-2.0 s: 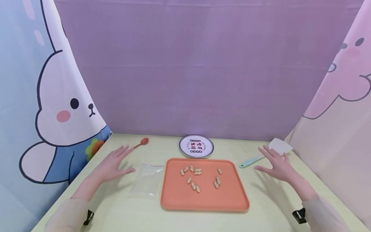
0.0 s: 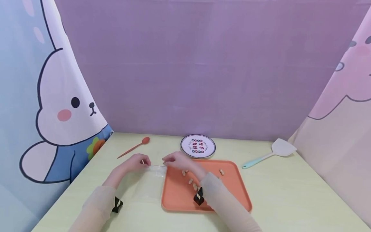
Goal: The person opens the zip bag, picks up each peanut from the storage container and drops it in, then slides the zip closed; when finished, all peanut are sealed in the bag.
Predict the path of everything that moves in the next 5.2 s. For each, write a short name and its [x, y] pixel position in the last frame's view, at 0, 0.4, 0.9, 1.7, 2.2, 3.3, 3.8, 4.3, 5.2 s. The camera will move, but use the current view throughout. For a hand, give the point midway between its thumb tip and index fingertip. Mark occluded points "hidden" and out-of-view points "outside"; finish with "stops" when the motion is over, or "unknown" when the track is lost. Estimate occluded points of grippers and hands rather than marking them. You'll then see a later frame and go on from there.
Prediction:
clear plastic zip bag: [149, 182] [149, 181] [148, 183] [147, 178] [148, 178] [157, 160] stops
left hand: [147, 166] [149, 162] [149, 158] [152, 160] [151, 162] [149, 158] [151, 159] stops

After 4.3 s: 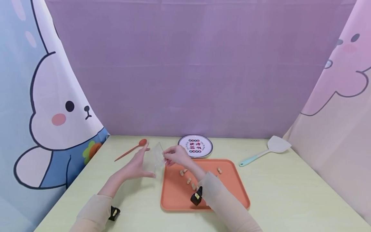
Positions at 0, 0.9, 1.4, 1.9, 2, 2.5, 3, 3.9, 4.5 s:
left hand: [150, 158] [152, 160] [156, 158] [156, 157] [156, 156] [158, 158] stops
right hand: [161, 156] [161, 158] [161, 158] [163, 159] [166, 158] [194, 156] [216, 163] [219, 171] [219, 172]

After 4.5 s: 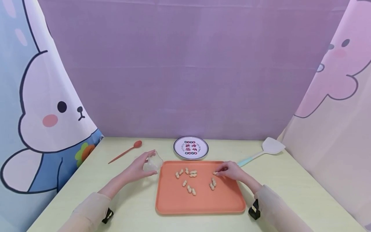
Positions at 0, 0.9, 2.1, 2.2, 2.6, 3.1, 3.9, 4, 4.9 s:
peanut in shell: [216, 173] [212, 161] [165, 158] [163, 158] [158, 160] hidden hidden hidden hidden
right hand: [215, 173] [210, 162] [164, 159] [162, 159] [159, 160] [162, 159] [194, 164] [198, 166] [214, 184]

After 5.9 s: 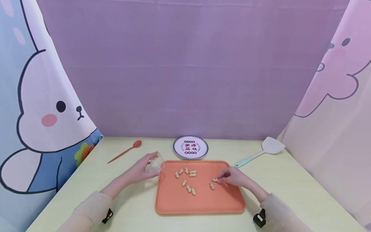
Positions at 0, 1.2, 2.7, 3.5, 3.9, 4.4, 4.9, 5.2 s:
peanut in shell: [215, 180] [199, 165] [160, 166] hidden hidden hidden hidden hidden
right hand: [217, 181] [200, 167] [162, 165] [186, 166] [202, 175] [210, 184] stops

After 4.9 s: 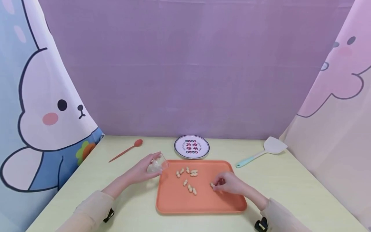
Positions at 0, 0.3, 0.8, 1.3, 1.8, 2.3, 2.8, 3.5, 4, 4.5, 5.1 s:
peanut in shell: [212, 186] [214, 184] [214, 184] [214, 181] [200, 169] [182, 161] [164, 162] hidden hidden hidden hidden
right hand: [213, 188] [213, 186] [213, 185] [213, 182] [199, 170] [181, 162] [165, 163] [166, 163] [179, 168] [193, 177] [193, 189]

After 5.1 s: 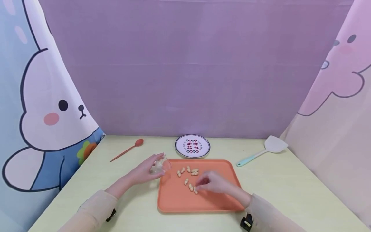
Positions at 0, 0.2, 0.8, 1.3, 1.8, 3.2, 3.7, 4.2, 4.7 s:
peanut in shell: [195, 190] [195, 190] [197, 189] [198, 192] [200, 183] [165, 165] hidden hidden hidden
right hand: [194, 189] [193, 191] [196, 188] [198, 192] [198, 184] [166, 166] [165, 165] [177, 161] [190, 162]

